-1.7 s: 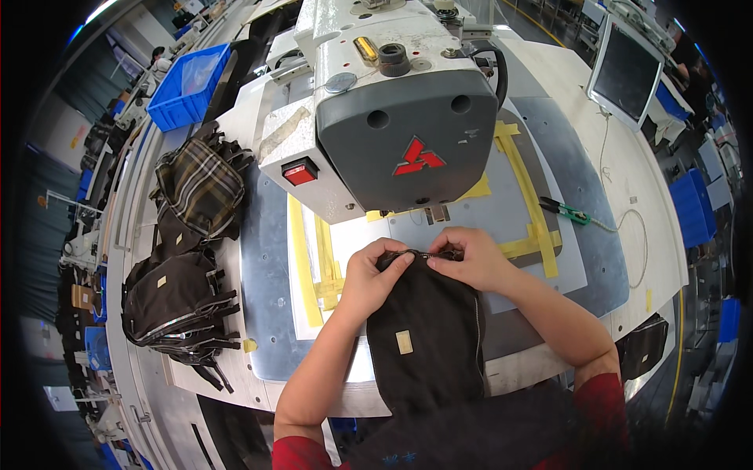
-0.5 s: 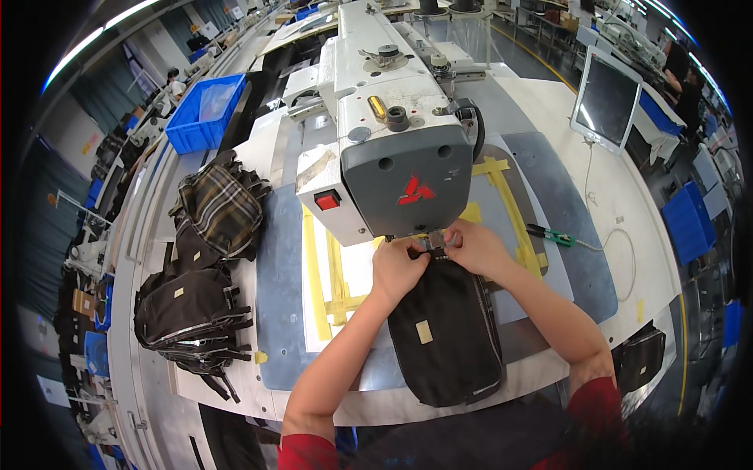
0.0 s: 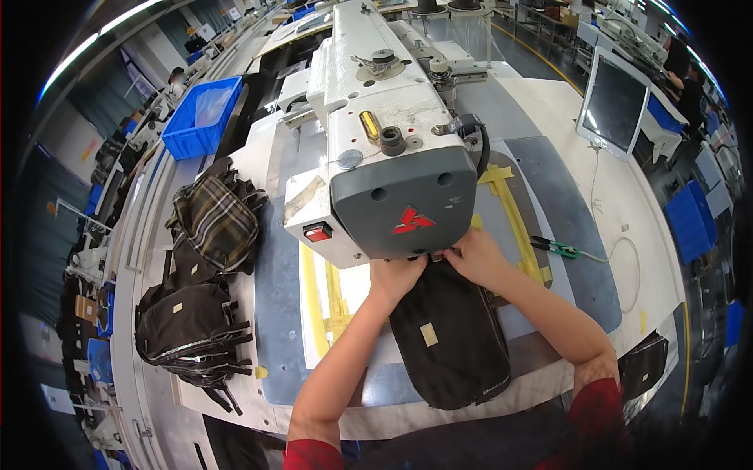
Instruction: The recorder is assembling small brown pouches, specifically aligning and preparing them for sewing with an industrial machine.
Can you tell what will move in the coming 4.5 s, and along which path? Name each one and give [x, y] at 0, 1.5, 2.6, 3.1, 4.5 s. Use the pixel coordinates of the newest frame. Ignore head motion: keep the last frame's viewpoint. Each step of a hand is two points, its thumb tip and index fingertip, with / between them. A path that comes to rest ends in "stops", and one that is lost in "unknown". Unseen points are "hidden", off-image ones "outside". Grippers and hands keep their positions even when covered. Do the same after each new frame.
dark brown zippered pouch with yellow label: [451, 335] [449, 337] [453, 335] [453, 334] [467, 328]
left hand: [421, 253]/[418, 238] [432, 288]/[427, 264] [438, 286]/[431, 265] [439, 287]/[431, 265] [449, 285]/[440, 260]
right hand: [449, 251]/[444, 248] [450, 249]/[450, 238] [456, 250]/[451, 232] [455, 253]/[452, 234] [471, 246]/[464, 231]

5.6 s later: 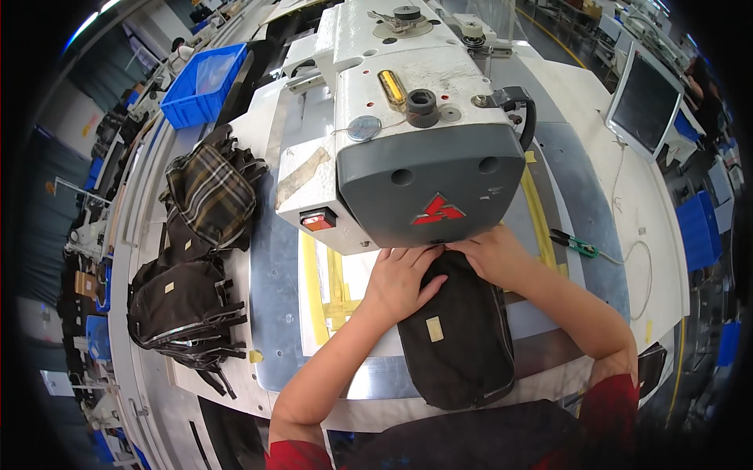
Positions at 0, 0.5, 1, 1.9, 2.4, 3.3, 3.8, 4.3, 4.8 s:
dark brown zippered pouch with yellow label: [456, 330] [455, 331] [455, 331] [454, 321] [453, 320] [453, 322] [457, 330] [456, 326] [465, 311]
left hand: [441, 276]/[438, 248] [441, 280]/[435, 250] [442, 278]/[437, 249] [440, 269]/[432, 240] [439, 269]/[430, 242] [438, 270]/[430, 243] [444, 279]/[438, 247] [445, 277]/[438, 247] [455, 268]/[448, 236]
right hand: [466, 253]/[452, 242] [472, 261]/[455, 245] [473, 261]/[456, 245] [471, 249]/[451, 234] [470, 248]/[450, 233] [469, 249]/[452, 235] [474, 263]/[457, 244] [475, 261]/[456, 245] [486, 245]/[467, 231]

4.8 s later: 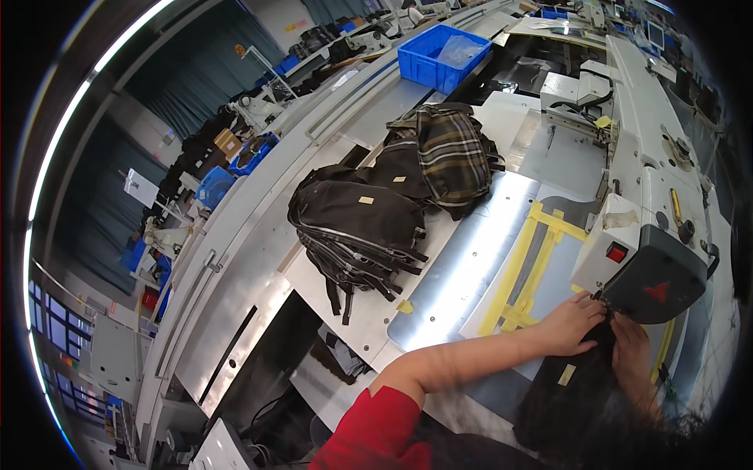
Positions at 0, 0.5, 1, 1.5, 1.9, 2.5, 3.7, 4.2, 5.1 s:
dark brown zippered pouch with yellow label: [573, 382] [575, 377] [579, 374] [573, 377] [570, 377] [548, 373] [524, 417] [531, 417] [545, 430]
green thread snips: [667, 382] [667, 382] [667, 382] [667, 382] [667, 382] [667, 382] [601, 374] [624, 366] [632, 363]
left hand: [591, 344]/[603, 316] [593, 338]/[601, 312] [595, 338]/[606, 312] [588, 337]/[597, 311] [587, 336]/[597, 312] [580, 303]/[577, 290] [540, 387]/[550, 382] [545, 385]/[550, 375] [538, 407]/[539, 409]
right hand: [619, 341]/[616, 322] [622, 333]/[618, 317] [625, 334]/[621, 314] [616, 336]/[611, 314] [611, 336]/[610, 318] [594, 331]/[601, 319] [585, 374]/[598, 367] [610, 359]/[619, 349] [570, 411]/[585, 403]

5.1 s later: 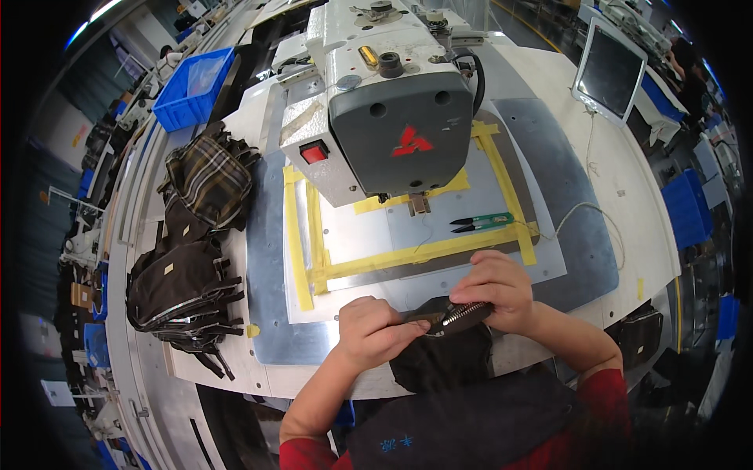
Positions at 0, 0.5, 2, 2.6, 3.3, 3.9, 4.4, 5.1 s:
dark brown zippered pouch with yellow label: [444, 341] [460, 335] [439, 307] [440, 311] [440, 314] stops
left hand: [421, 327]/[418, 330] [430, 310]/[421, 251] [413, 242]/[411, 237] [408, 239]/[411, 237] [407, 243]/[407, 239] [411, 252]/[408, 241] [417, 263]/[417, 252] [412, 260]/[407, 240]
right hand: [455, 307]/[456, 292] [440, 309]/[427, 287] [428, 228]/[428, 229] [426, 236]/[423, 231] [433, 251]/[430, 241] [429, 249]/[428, 243] [426, 243]/[430, 240] [429, 255]/[427, 252]

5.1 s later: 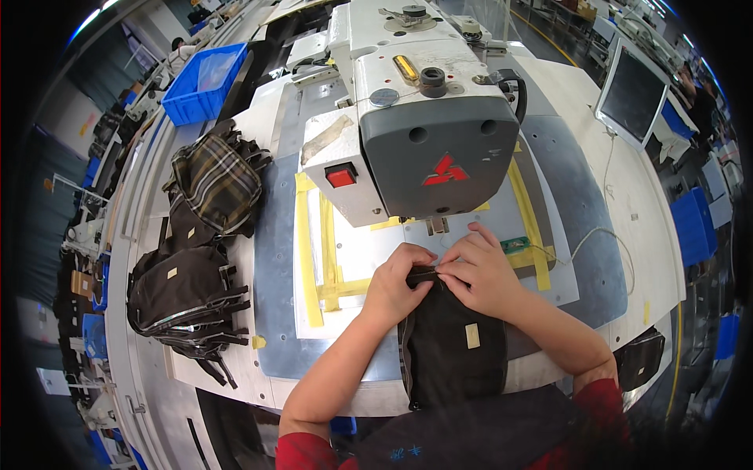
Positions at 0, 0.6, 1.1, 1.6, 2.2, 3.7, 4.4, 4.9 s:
left hand: [428, 278]/[425, 259] [430, 273]/[428, 261] [425, 265]/[427, 260] [425, 263]/[428, 257] [427, 260]/[429, 253] [432, 277]/[427, 260] [434, 273]/[426, 266] [429, 268]/[428, 268]
right hand: [446, 276]/[445, 272] [449, 277]/[444, 259] [446, 264]/[448, 254] [446, 266]/[442, 261] [449, 275]/[450, 271] [444, 275]/[444, 271] [443, 264]/[448, 257] [443, 261]/[447, 255]

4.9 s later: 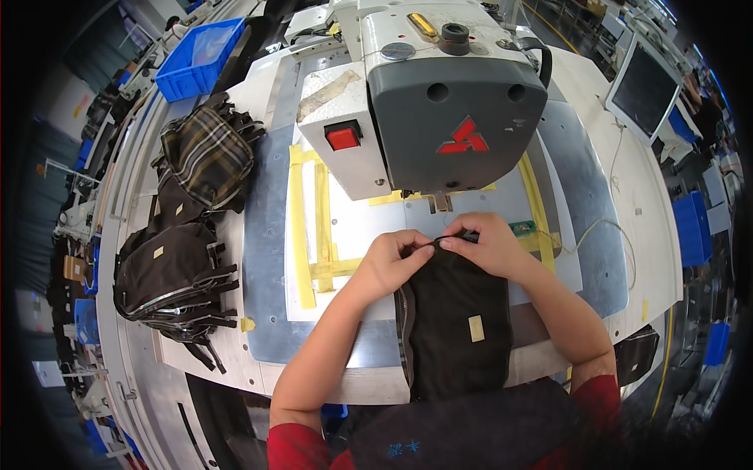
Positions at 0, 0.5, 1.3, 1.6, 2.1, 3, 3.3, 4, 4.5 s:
dark brown zippered pouch with yellow label: [455, 324] [454, 324] [462, 299] [462, 290] [459, 294] [465, 294] stops
left hand: [428, 249]/[427, 249] [432, 249]/[427, 249] [427, 211]/[420, 208] [426, 201]/[417, 196] [415, 225]/[434, 209] [436, 229]/[445, 207] [437, 232]/[444, 207] stops
right hand: [444, 242]/[448, 236] [442, 244]/[447, 237] [447, 208]/[452, 202] [445, 197]/[447, 186] [444, 198]/[447, 195] [441, 196]/[453, 184] [443, 201]/[449, 191] [466, 208]/[453, 200] [454, 197]/[458, 189]

